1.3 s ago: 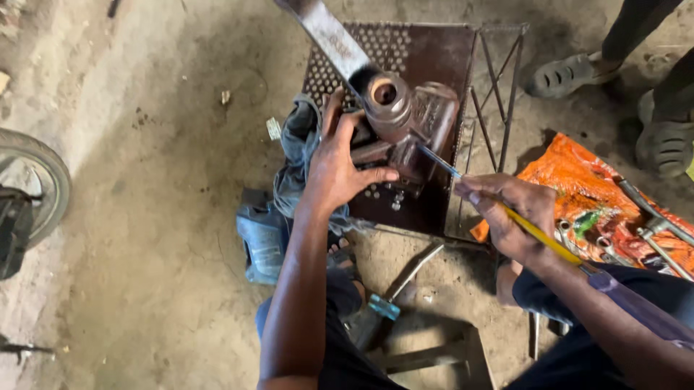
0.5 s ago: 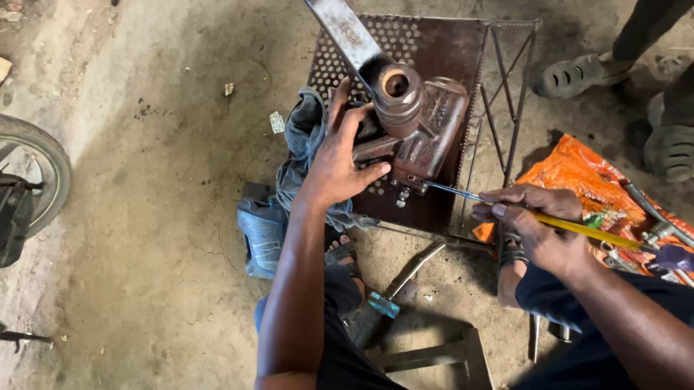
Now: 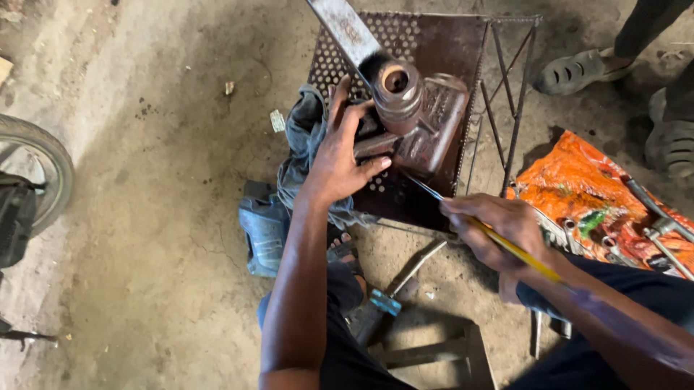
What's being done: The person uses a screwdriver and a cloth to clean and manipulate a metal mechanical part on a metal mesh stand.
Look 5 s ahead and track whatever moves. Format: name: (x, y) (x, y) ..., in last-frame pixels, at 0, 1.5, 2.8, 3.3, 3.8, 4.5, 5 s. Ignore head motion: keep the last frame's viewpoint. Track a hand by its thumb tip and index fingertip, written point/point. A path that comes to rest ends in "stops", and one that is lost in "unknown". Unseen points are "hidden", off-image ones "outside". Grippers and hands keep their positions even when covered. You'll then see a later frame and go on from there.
long screwdriver with yellow shaft and purple handle: (534, 262) (650, 144) (634, 156) (636, 155) (581, 176) (567, 192) (378, 262)
blue-grey cloth: (301, 149) (410, 193) (392, 181) (396, 202) (386, 176) (395, 222) (424, 275)
brown metal housing with lever arm: (406, 109) (431, 134) stops
left hand: (390, 166)/(373, 105) (400, 176)/(380, 164) (414, 155)/(399, 134) (399, 157)/(382, 164) (429, 153)/(397, 135) (374, 192)/(364, 183) (407, 243)/(412, 239)
right hand: (462, 222)/(455, 208) (578, 99)/(573, 96) (557, 109)/(546, 104) (555, 109)/(544, 103) (496, 138)/(487, 132) (487, 201)/(467, 197) (437, 313)/(431, 288)

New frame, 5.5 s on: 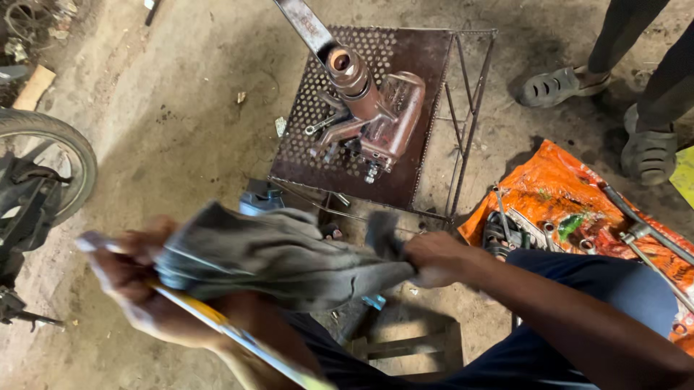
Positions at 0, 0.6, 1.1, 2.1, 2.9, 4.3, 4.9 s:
long screwdriver with yellow shaft and purple handle: (206, 314) (291, 180) (285, 132) (318, 135) stops
blue-grey cloth: (282, 260) (548, 84) (449, 73) (451, 92) (445, 101) stops
brown metal housing with lever arm: (361, 97) (361, 97) (361, 97) (360, 126) stops
left hand: (96, 271)/(119, 254) (286, 153)/(320, 156) (294, 121)/(300, 116) (337, 127)/(317, 115) (329, 132)/(314, 119) (327, 133)/(315, 117) (328, 130)/(316, 113)
right hand: (412, 276)/(414, 270) (527, 127)/(512, 87) (455, 72)/(441, 29) (380, 91)/(380, 71) (415, 122)/(408, 108) (409, 159)/(400, 147) (381, 112)/(383, 95)

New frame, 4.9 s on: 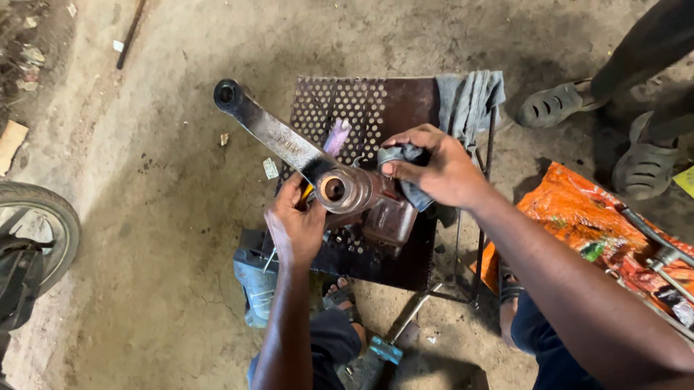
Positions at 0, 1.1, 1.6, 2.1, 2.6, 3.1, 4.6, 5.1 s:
long screwdriver with yellow shaft and purple handle: (308, 192) (223, 297) (329, 262) (413, 190) (556, 84) (536, 75) (547, 68) (552, 64)
blue-grey cloth: (450, 135) (434, 163) (456, 182) (454, 136) (434, 119) stops
brown metal housing with lever arm: (358, 191) (338, 201) (338, 201) (338, 201) (338, 201) (362, 191) stops
left hand: (323, 187)/(308, 168) (156, 342)/(188, 305) (291, 301)/(316, 267) (410, 159)/(428, 143) (239, 261)/(216, 228) (395, 218)/(356, 173) (395, 209)/(359, 175) (392, 210)/(356, 179)
right hand: (382, 169)/(382, 147) (432, 189)/(429, 174) (445, 219)/(438, 202) (448, 187)/(438, 136) (446, 133)/(447, 130) (440, 134)/(441, 139) (455, 129)/(454, 133) (458, 128)/(461, 127)

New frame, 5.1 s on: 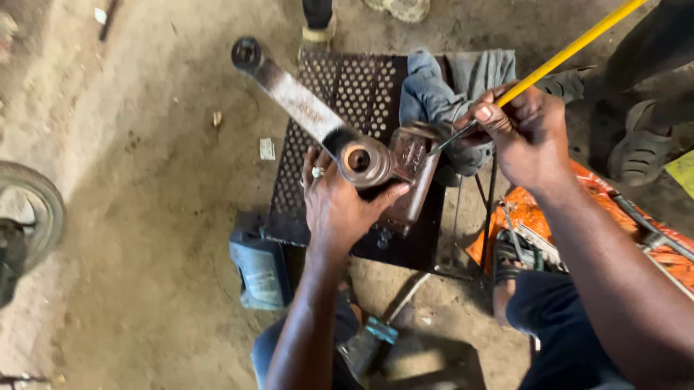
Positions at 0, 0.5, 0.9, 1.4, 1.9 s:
long screwdriver with yellow shaft and purple handle: (580, 42) (544, 36) (576, 41) (557, 41) (568, 88)
right hand: (477, 107)/(480, 106) (451, 115)/(454, 113) (473, 90)/(472, 93) (452, 101)/(451, 106) (450, 136)/(452, 133)

